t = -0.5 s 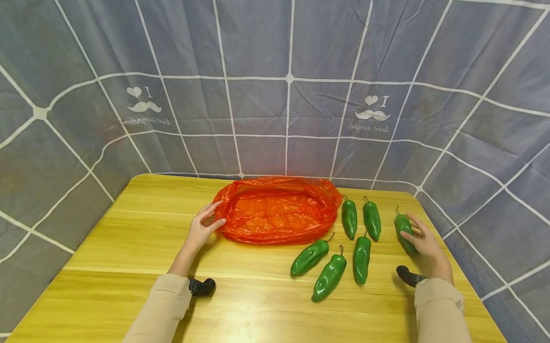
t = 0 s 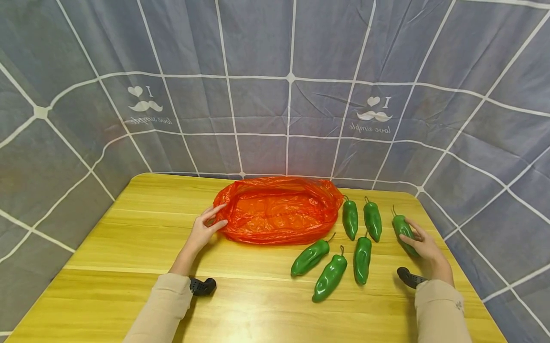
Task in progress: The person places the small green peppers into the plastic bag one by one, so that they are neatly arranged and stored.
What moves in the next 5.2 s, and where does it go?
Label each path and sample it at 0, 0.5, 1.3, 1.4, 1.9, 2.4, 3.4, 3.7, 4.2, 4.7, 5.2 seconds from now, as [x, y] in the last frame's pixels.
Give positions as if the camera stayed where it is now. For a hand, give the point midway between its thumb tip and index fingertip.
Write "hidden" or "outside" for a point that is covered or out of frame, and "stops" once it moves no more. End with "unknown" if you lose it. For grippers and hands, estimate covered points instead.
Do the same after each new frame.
small green pepper: [404, 234] [404, 237] [402, 239] [402, 239] [401, 240] [396, 226] [337, 207] [318, 205] [287, 210] [268, 214] [258, 217]
right hand: [402, 227] [398, 229] [400, 231] [399, 231] [401, 230] [395, 218] [334, 198] [314, 198] [283, 202] [262, 208] [251, 211]

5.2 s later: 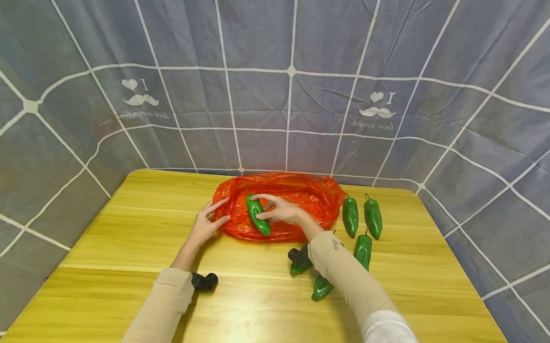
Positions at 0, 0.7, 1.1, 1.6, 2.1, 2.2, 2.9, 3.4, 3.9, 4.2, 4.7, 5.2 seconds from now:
small green pepper: [258, 214] [248, 210] [246, 208] [243, 208] stops
right hand: [251, 208] [242, 202] [239, 201] [236, 202] [235, 203] [234, 204] [235, 204] [236, 202] [247, 193] [264, 185] [294, 179] [334, 178]

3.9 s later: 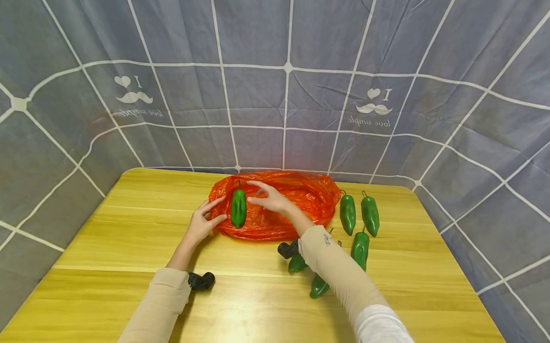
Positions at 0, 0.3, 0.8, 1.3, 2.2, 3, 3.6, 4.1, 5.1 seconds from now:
small green pepper: [370, 214] [370, 214] [370, 214] [370, 214] [370, 214] [370, 214] [370, 214] [370, 214] [381, 198]
right hand: [244, 191] [261, 183] [291, 177] [331, 175] [378, 193] [372, 205] [367, 207] [368, 208] [382, 192]

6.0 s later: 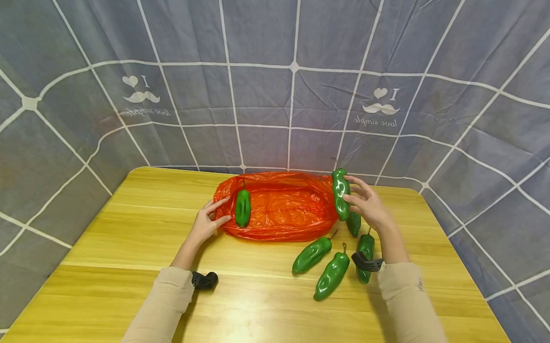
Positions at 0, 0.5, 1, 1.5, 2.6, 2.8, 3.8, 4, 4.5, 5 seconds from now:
small green pepper: [341, 193] [306, 199] [282, 207] [269, 208] [258, 207] stops
right hand: [341, 186] [304, 192] [278, 200] [264, 201] [254, 200] [254, 200] [251, 201] [253, 199] [271, 182] [314, 167]

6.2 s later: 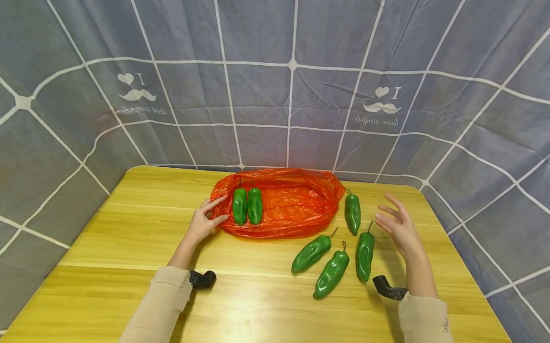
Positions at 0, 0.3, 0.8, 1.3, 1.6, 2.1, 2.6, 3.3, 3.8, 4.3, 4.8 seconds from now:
small green pepper: [364, 255] [364, 255] [364, 255] [365, 255] [363, 255] [362, 256] [365, 254] [360, 238] [331, 215] [299, 207] [279, 207]
right hand: [378, 205] [383, 221] [377, 238] [367, 245] [364, 245] [362, 246] [366, 244] [362, 229] [330, 206] [295, 199] [273, 202]

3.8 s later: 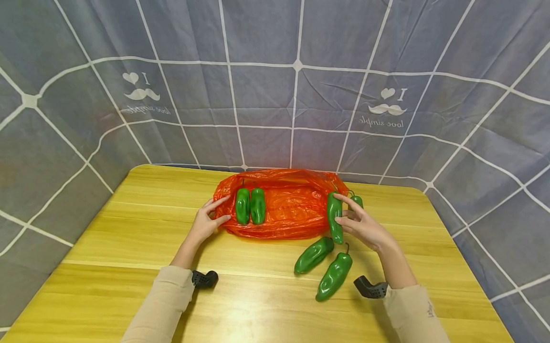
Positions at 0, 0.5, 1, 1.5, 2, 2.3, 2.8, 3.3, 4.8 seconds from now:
small green pepper: [335, 217] [303, 209] [282, 209] [275, 208] stops
right hand: [333, 207] [298, 200] [276, 202] [268, 200] [266, 200] [264, 202] [265, 201] [265, 199] [339, 176]

